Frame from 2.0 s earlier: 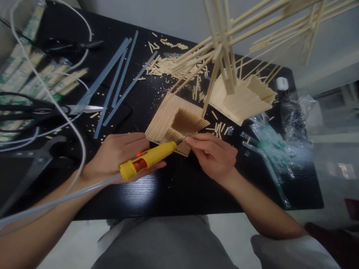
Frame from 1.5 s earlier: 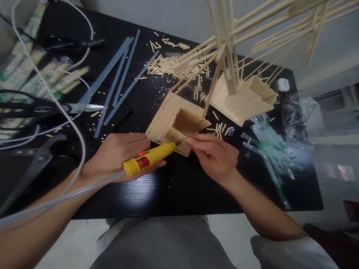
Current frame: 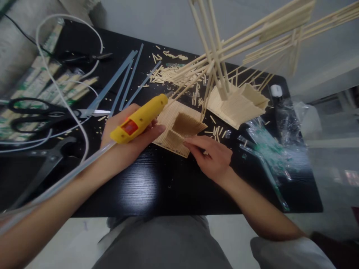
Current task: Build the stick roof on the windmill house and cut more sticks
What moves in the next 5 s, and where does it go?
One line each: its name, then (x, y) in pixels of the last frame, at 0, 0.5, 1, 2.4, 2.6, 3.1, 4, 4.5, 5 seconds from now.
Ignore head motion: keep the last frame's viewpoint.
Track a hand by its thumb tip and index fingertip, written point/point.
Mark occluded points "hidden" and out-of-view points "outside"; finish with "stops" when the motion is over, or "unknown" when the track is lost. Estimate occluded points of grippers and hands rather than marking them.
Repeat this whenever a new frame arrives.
yellow hot glue gun: (140, 120) (151, 120) (140, 115) (150, 104) (147, 103) (132, 94) (141, 167) (147, 164) (148, 163)
short wooden stick: hidden hidden hidden hidden hidden (204, 145) (197, 141) (191, 142) (189, 143)
left hand: (164, 127)/(151, 125) (175, 129)/(163, 125) (161, 119)/(155, 121) (147, 116)/(149, 101) (142, 113)/(144, 96) (135, 104)/(137, 102) (151, 171)/(145, 158) (153, 162)/(148, 158) (151, 161)/(146, 158)
right hand: (187, 143)/(185, 141) (189, 143)/(183, 142) (203, 143)/(200, 140) (211, 162)/(207, 161) (212, 160)/(207, 158) (209, 147)/(207, 149) (195, 144)/(197, 138) (191, 145)/(191, 142) (189, 146)/(188, 144)

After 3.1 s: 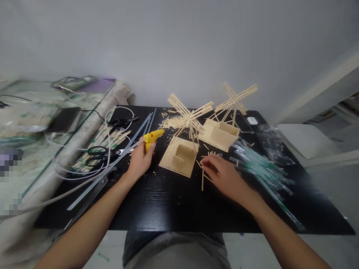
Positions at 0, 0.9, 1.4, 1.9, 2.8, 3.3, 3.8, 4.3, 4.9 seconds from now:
yellow hot glue gun: (153, 137) (158, 183) (161, 183) (162, 183) (150, 164) (157, 171) (158, 169) (165, 159) (171, 161)
short wooden stick: (199, 164) (194, 162) (190, 163) (189, 164) (185, 164) stops
left hand: (154, 143)/(154, 142) (165, 187)/(160, 177) (165, 183)/(162, 179) (165, 182)/(161, 180) (160, 164)/(158, 164) (167, 171)/(164, 167) (167, 169)/(163, 165) (175, 162)/(170, 156) (178, 164)/(174, 159)
right hand: (203, 165)/(202, 167) (193, 164)/(194, 159) (190, 165)/(190, 163) (189, 166)/(188, 165) (187, 166)/(185, 163) stops

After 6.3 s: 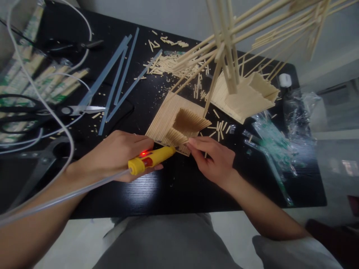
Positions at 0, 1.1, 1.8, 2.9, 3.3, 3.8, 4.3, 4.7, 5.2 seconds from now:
yellow hot glue gun: (152, 160) (153, 161) (151, 163) (146, 139) (139, 135) (138, 129) (133, 128) (132, 148) (155, 159)
short wooden stick: hidden hidden hidden (203, 163) (203, 163) (203, 163) (201, 162) (209, 159) (205, 138)
left hand: (160, 165)/(143, 159) (164, 166)/(144, 160) (166, 167)/(143, 161) (163, 139)/(151, 133) (158, 136)/(148, 131) (146, 134)/(138, 129) (145, 134)/(138, 126) (145, 153)/(143, 141) (161, 163)/(145, 158)
right hand: (190, 147)/(186, 144) (192, 148)/(189, 145) (194, 147)/(187, 143) (191, 146)/(187, 140) (208, 145)/(203, 142) (202, 167)/(204, 144) (195, 171)/(203, 152) (206, 154)/(214, 141) (199, 142)/(203, 131)

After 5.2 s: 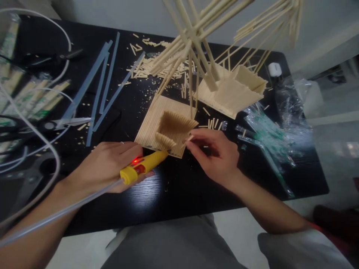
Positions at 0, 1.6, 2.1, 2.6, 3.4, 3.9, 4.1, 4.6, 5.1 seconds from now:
yellow hot glue gun: (144, 166) (135, 166) (136, 167) (137, 167) (138, 167) (144, 164) (145, 163) (143, 166) (142, 167)
short wooden stick: (187, 141) (171, 147) (167, 149) (166, 150) (168, 151) stops
left hand: (151, 170)/(134, 166) (142, 169)/(134, 163) (143, 171)/(131, 167) (145, 172)/(129, 166) (148, 172)/(134, 165) (151, 169)/(133, 166) (153, 168)/(134, 165) (152, 169)/(134, 165) (151, 170)/(133, 167)
right hand: (188, 144)/(189, 133) (179, 150)/(174, 146) (178, 151)/(172, 147) (179, 150)/(171, 147) (179, 149)/(173, 146) (182, 150)/(177, 150) (182, 150)/(177, 151) stops

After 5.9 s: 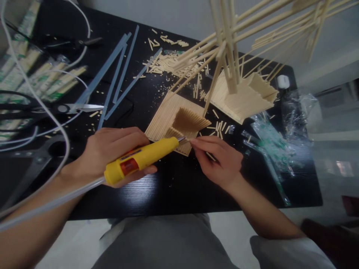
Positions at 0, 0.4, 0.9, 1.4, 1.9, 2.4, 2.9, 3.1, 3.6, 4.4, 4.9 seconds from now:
yellow hot glue gun: (142, 160) (142, 153) (145, 156) (147, 156) (143, 144) (132, 129) (135, 125) (132, 123) (148, 172) (159, 167) (159, 166)
short wooden stick: hidden hidden hidden hidden hidden (230, 167) (230, 167) (225, 161) (214, 143) (201, 149) (196, 150)
left hand: (156, 166)/(149, 150) (154, 157)/(149, 143) (157, 159)/(152, 147) (157, 160)/(151, 149) (154, 149)/(148, 139) (145, 134)/(138, 127) (141, 134)/(133, 120) (142, 131)/(134, 120) (155, 173)/(154, 155) (160, 166)/(149, 162) (158, 164)/(150, 162)
right hand: (196, 146)/(189, 144) (196, 147)/(188, 145) (193, 145)/(190, 143) (189, 139)/(188, 144) (195, 142)/(195, 144) (188, 157)/(181, 154) (225, 154)/(228, 151) (227, 161)/(227, 155) (208, 145)/(211, 143) (196, 151)/(196, 150) (193, 152)/(192, 152)

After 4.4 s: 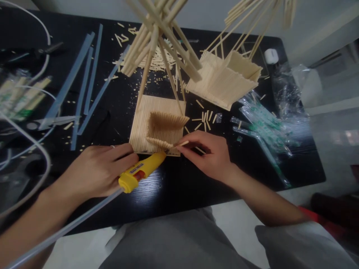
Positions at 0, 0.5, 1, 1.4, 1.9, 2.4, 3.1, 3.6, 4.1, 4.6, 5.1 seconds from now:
yellow hot glue gun: (142, 171) (142, 170) (139, 168) (139, 170) (139, 171) (142, 167) (141, 168) (140, 169) (138, 171) (136, 172) (109, 151)
short wooden stick: (181, 145) (177, 147) (175, 148) (170, 152) stops
left hand: (140, 170)/(133, 167) (139, 168)/(134, 167) (133, 166)/(132, 165) (132, 168)/(131, 166) (134, 169)/(135, 165) (136, 166)/(133, 164) (134, 167)/(131, 165) (133, 166)/(127, 167) (130, 164)/(128, 167) (133, 170)/(135, 161) (126, 154)/(119, 149)
right hand: (179, 147)/(178, 147) (176, 149)/(175, 149) (175, 150)/(174, 150) (173, 150)/(170, 148) (174, 149)/(170, 146) (177, 150)/(171, 150) stops

